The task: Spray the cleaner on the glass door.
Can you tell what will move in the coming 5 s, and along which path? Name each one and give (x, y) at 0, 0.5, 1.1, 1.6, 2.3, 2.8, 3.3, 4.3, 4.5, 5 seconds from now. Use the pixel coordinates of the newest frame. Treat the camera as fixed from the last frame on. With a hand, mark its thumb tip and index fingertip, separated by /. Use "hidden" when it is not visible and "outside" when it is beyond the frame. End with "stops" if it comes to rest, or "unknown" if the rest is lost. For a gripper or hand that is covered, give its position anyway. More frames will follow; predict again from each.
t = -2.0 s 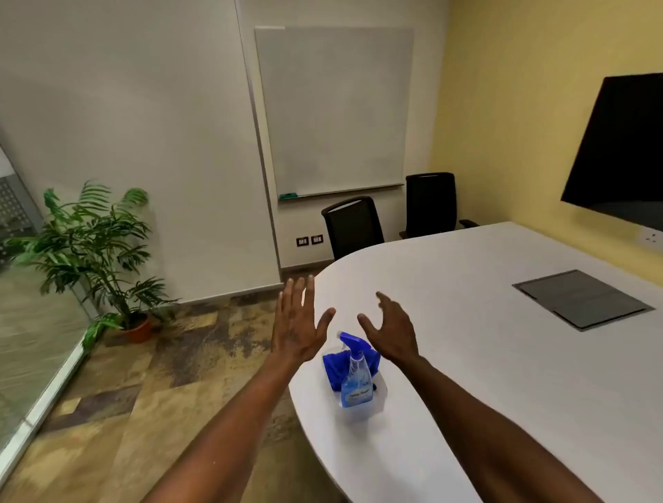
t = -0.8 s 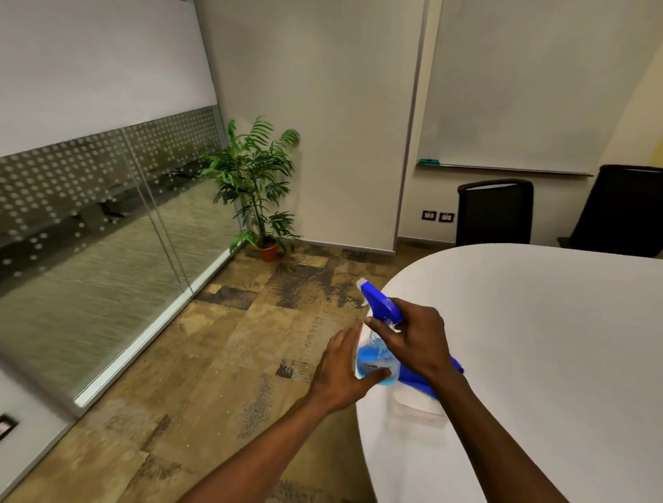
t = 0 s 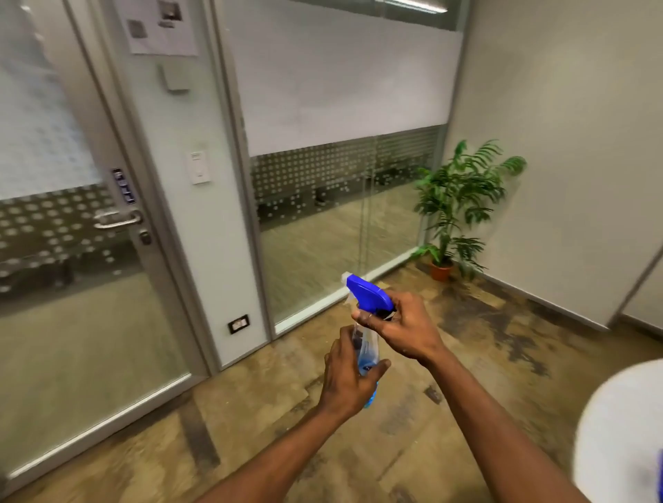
blue spray bottle of glass cleaner: (367, 346) (184, 340) outside outside outside outside outside outside outside outside
left hand: (390, 358)/(363, 336) (211, 336)/(180, 316) (15, 253)/outside outside outside outside outside outside outside outside
right hand: (352, 312)/(365, 313) (141, 307)/(151, 262) outside outside outside outside outside outside outside outside

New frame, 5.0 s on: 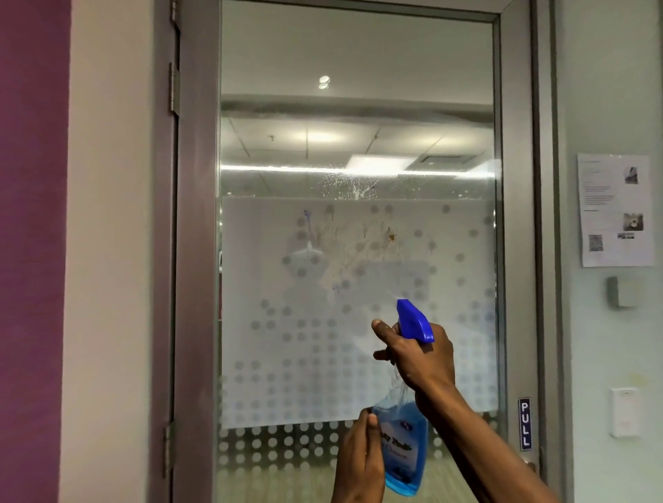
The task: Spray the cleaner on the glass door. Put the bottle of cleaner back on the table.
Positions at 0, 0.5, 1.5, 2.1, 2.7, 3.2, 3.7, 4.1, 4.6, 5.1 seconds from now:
blue spray bottle of glass cleaner: (403, 407) (465, 436) outside hidden hidden hidden hidden hidden hidden hidden
left hand: (374, 410)/(389, 408) (433, 436)/(443, 452) outside unknown
right hand: (377, 323)/(389, 344) (437, 337)/(447, 355) outside unknown

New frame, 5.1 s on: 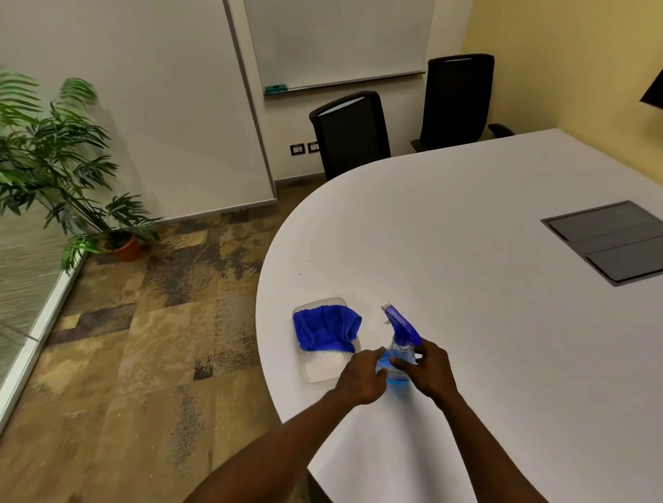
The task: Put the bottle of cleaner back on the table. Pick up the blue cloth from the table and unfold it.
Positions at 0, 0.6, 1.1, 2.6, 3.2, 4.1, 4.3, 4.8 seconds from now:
blue cloth: (326, 328) (326, 328) (326, 328) (247, 379) (115, 473) outside outside outside
left hand: (386, 369)/(379, 345) (380, 368)/(374, 345) (307, 357)/(306, 344) (205, 388)/(209, 370) (36, 435)/(37, 439) outside outside unknown
right hand: (391, 360)/(403, 341) (393, 371)/(413, 347) (332, 351)/(335, 335) (219, 345)/(216, 360) (97, 477)/(99, 453) outside outside outside

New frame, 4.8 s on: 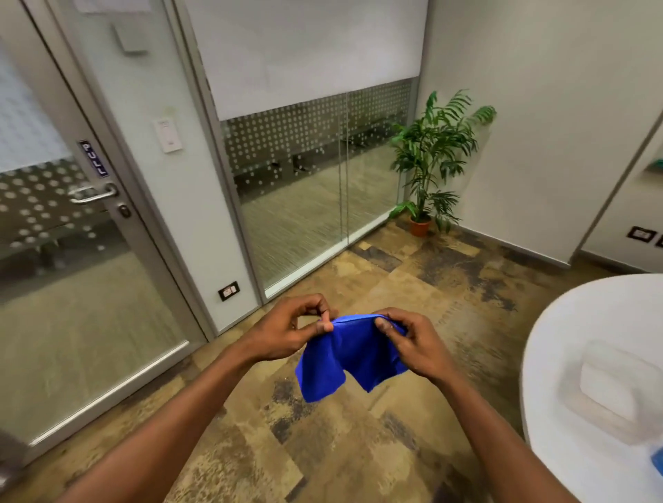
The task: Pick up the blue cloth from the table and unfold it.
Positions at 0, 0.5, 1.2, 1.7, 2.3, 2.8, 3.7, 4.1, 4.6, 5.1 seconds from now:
blue cloth: (350, 351) (194, 348) (50, 344) (26, 301) (11, 291) outside outside outside outside outside
left hand: (330, 323)/(323, 325) (188, 332)/(176, 322) (37, 325)/(33, 320) (4, 300)/(3, 291) outside outside outside outside outside outside
right hand: (378, 321)/(369, 322) (230, 289)/(223, 289) (127, 294)/(119, 288) (98, 265)/(81, 265) (69, 263)/(74, 264) (36, 253)/(32, 251) outside (12, 204)/outside (48, 225)/(40, 231) (64, 251)/(56, 252)

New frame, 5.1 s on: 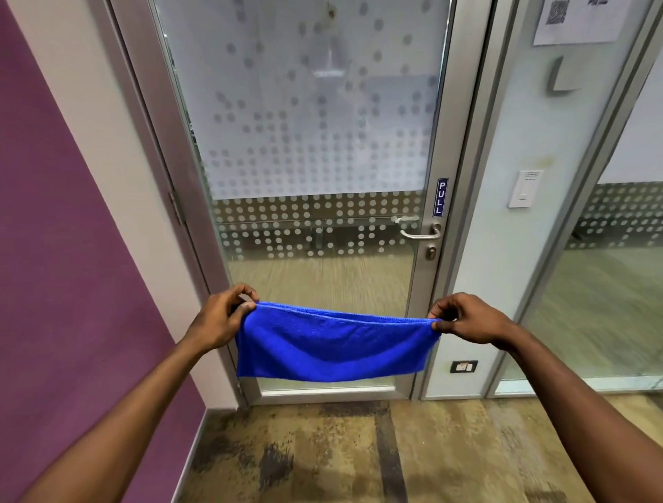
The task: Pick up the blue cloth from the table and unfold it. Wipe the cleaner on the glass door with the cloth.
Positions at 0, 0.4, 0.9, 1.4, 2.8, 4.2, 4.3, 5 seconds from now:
blue cloth: (335, 344) (337, 351) (343, 378) (322, 364) (324, 316) hidden hidden hidden
left hand: (252, 303)/(260, 303) (247, 307)/(250, 316) (302, 326)/(303, 320) (343, 329)/(335, 314) (306, 327)/(316, 309) (252, 197)/(257, 174) (251, 195)/(256, 172) unknown
right hand: (436, 327)/(432, 329) (429, 317)/(425, 321) (375, 325)/(366, 322) (338, 327)/(335, 315) (341, 304)/(318, 301) unknown

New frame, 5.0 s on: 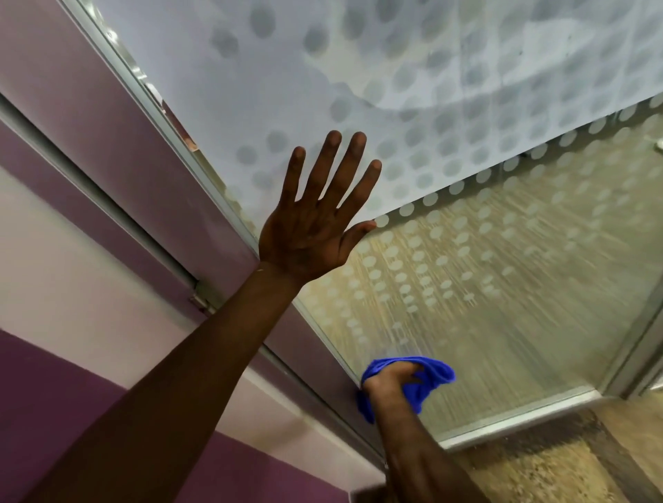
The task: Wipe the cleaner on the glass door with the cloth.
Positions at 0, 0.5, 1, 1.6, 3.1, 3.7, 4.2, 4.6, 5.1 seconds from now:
blue cloth: hidden (380, 292) (471, 197) (561, 87) outside outside hidden outside hidden

